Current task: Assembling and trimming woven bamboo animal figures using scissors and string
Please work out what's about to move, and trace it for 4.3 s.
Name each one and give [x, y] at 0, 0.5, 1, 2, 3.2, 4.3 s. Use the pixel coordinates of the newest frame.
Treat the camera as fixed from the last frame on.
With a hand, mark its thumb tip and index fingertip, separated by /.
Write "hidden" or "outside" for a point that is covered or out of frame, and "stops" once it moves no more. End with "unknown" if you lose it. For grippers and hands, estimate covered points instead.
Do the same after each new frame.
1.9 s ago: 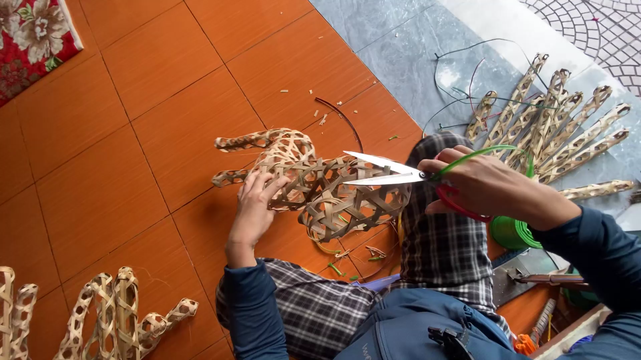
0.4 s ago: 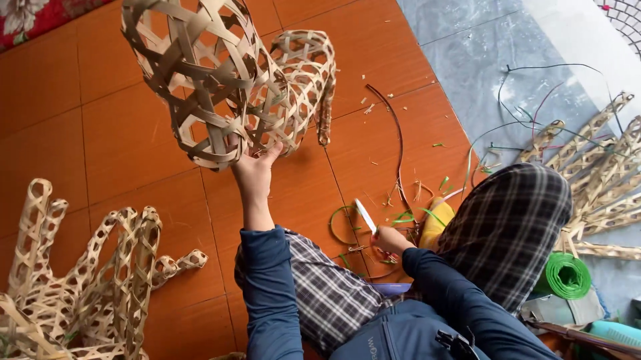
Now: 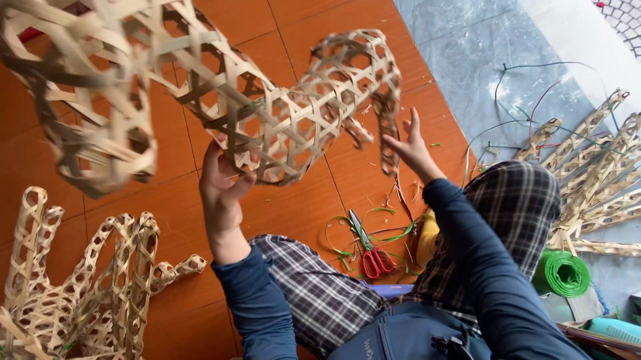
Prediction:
woven bamboo horse figure: [275, 125] [311, 63] [310, 74] [304, 69] [309, 181] [305, 171]
left hand: [256, 174]/[223, 134] [292, 141]/[288, 110] [287, 135]/[284, 115] [309, 135]/[299, 136] [316, 214]/[294, 196] [306, 199]/[285, 186]
right hand: [381, 137]/[415, 108] [363, 120]/[364, 123] [356, 131]/[362, 130] [353, 133]/[358, 129] [369, 139]/[378, 127] [385, 164]/[398, 142]

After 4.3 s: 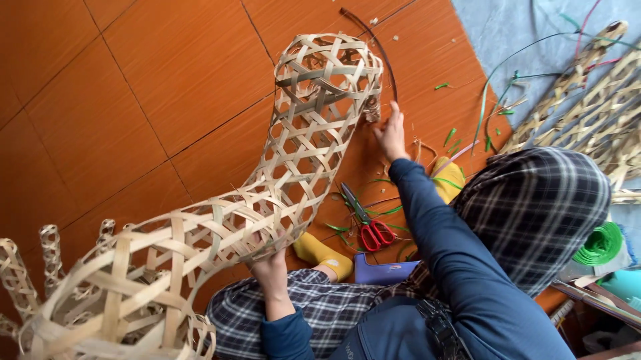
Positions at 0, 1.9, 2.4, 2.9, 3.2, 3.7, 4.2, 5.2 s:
woven bamboo horse figure: [275, 195] hidden [229, 123] [172, 176] [174, 171] [172, 172] [182, 165] [202, 154]
woven bamboo leg tube: hidden [632, 92] outside [436, 106] [309, 167] [287, 177] [282, 181] [294, 182]
right hand: [378, 129]/[391, 99] [570, 145]/[583, 119] outside [458, 41]/[467, 39] [298, 181]/[298, 158] [282, 185]/[289, 173] [280, 188]/[292, 179] [289, 182]/[282, 168]

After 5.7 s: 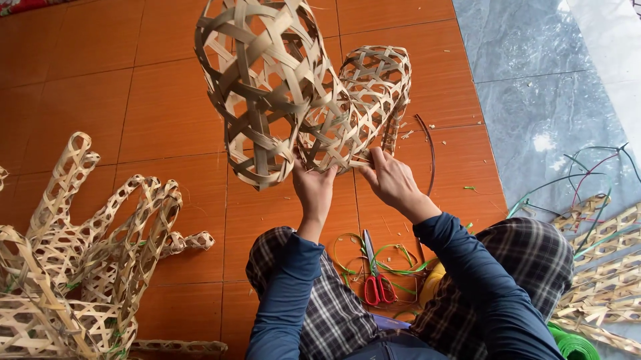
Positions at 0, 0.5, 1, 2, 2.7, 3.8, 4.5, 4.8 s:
woven bamboo horse figure: [325, 120] [339, 120] [340, 118] [337, 118] [335, 122] [327, 113] [324, 110] [313, 108]
woven bamboo leg tube: [376, 165] [424, 197] [425, 200] hidden [425, 209] [404, 205] [376, 216] [374, 223]
left hand: [337, 166]/[302, 152] [346, 173]/[315, 159] [348, 165]/[322, 157] [336, 171]/[330, 159] [343, 164]/[312, 153] [323, 166]/[301, 142] [321, 159]/[308, 152] [312, 158]/[294, 139]
right hand: [361, 164]/[371, 158] [362, 162]/[373, 159] [361, 159]/[374, 164] [360, 162]/[373, 151] [364, 153]/[367, 161] [349, 159]/[365, 178] [346, 158]/[346, 170] [338, 171]/[344, 179]

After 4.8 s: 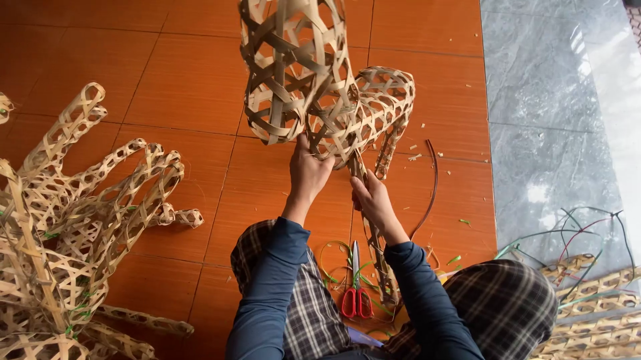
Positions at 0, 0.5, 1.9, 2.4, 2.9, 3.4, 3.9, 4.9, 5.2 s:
woven bamboo horse figure: [340, 110] [350, 117] [353, 143] [355, 144] [349, 148] [337, 135] [373, 170] [377, 181] [381, 186]
woven bamboo leg tube: [376, 235] [382, 214] [409, 167] [406, 166] [412, 177] [382, 182] [355, 201] [368, 264] [368, 264]
green plastic string: [371, 282] [371, 282] [371, 282] [371, 282] [371, 282] [371, 282] [371, 282] [412, 198] [450, 179]
left hand: [329, 159]/[315, 137] [335, 171]/[328, 149] [356, 169]/[339, 140] [359, 171]/[343, 140] [374, 168]/[365, 154] [321, 149]/[316, 143] [329, 190]/[323, 190] [358, 203]/[337, 203] [360, 205]/[339, 190]
right hand: [351, 177]/[355, 185] [347, 175]/[362, 166] [376, 172]/[384, 163] [371, 177]/[376, 172] [368, 169]/[376, 162] [350, 203]/[365, 193] [347, 223]/[360, 216] [411, 203]/[414, 201] [450, 197]/[451, 188]

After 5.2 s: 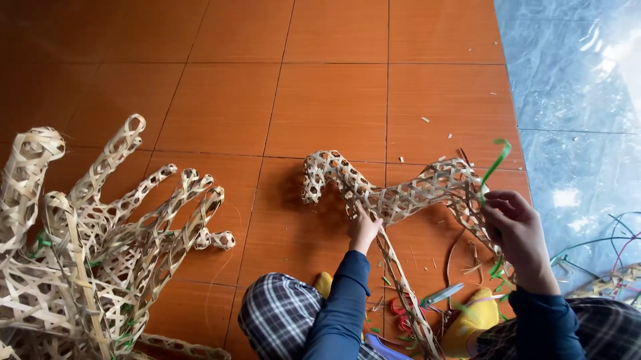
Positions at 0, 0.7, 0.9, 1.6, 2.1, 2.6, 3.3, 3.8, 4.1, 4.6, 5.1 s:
red-handled scissors: [419, 305] [419, 305] [419, 305] [419, 305] [431, 301] [435, 288] [448, 306] [465, 276] [464, 274] [436, 268] [444, 263]
green plastic string: [488, 190] [420, 214] [414, 214] [488, 209] [509, 243] [482, 233] [475, 239] [489, 266] [490, 266] [479, 266] [434, 205]
left hand: [384, 217]/[361, 202] [417, 192]/[433, 197] [364, 175]/[383, 171] [456, 246]/[459, 223] [447, 233]/[444, 232] [444, 225]/[442, 225] [444, 217]/[442, 221] [463, 244]/[462, 249] [462, 243]/[461, 249] [447, 225]/[446, 228] [413, 198]/[415, 194]
right hand: [486, 208]/[487, 199] [448, 255]/[446, 252] [464, 246]/[461, 247] [453, 241]/[454, 240] [435, 306]/[433, 308] [409, 293]/[420, 299] [452, 300]/[439, 293] [471, 271]/[450, 277] [467, 265]/[447, 277] [426, 268]/[437, 269] [435, 212]/[437, 210]

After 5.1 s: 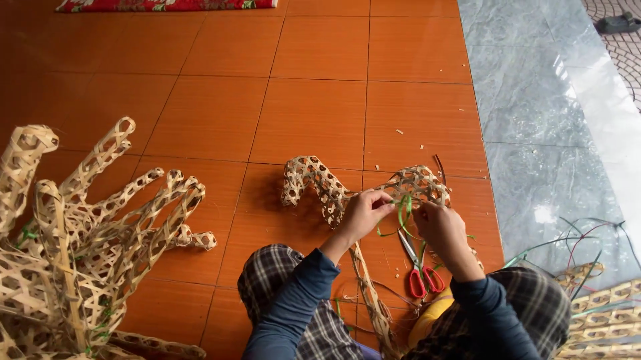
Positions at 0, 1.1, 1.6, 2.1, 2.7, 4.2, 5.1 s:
green plastic string: [405, 210] [395, 233] [392, 235] [395, 226] [399, 224] [392, 224] [356, 178]
left hand: [391, 208]/[393, 205] [403, 236]/[395, 229] [400, 231]/[395, 224] [394, 234]/[394, 230] [391, 228]/[393, 215] [399, 227]/[397, 217] [281, 160]/[280, 164]
right hand: [411, 222]/[413, 221] [392, 239]/[393, 240] [394, 235]/[392, 237] [399, 230]/[397, 231] [393, 233]/[394, 227] [396, 231]/[395, 224] [571, 213]/[575, 213]

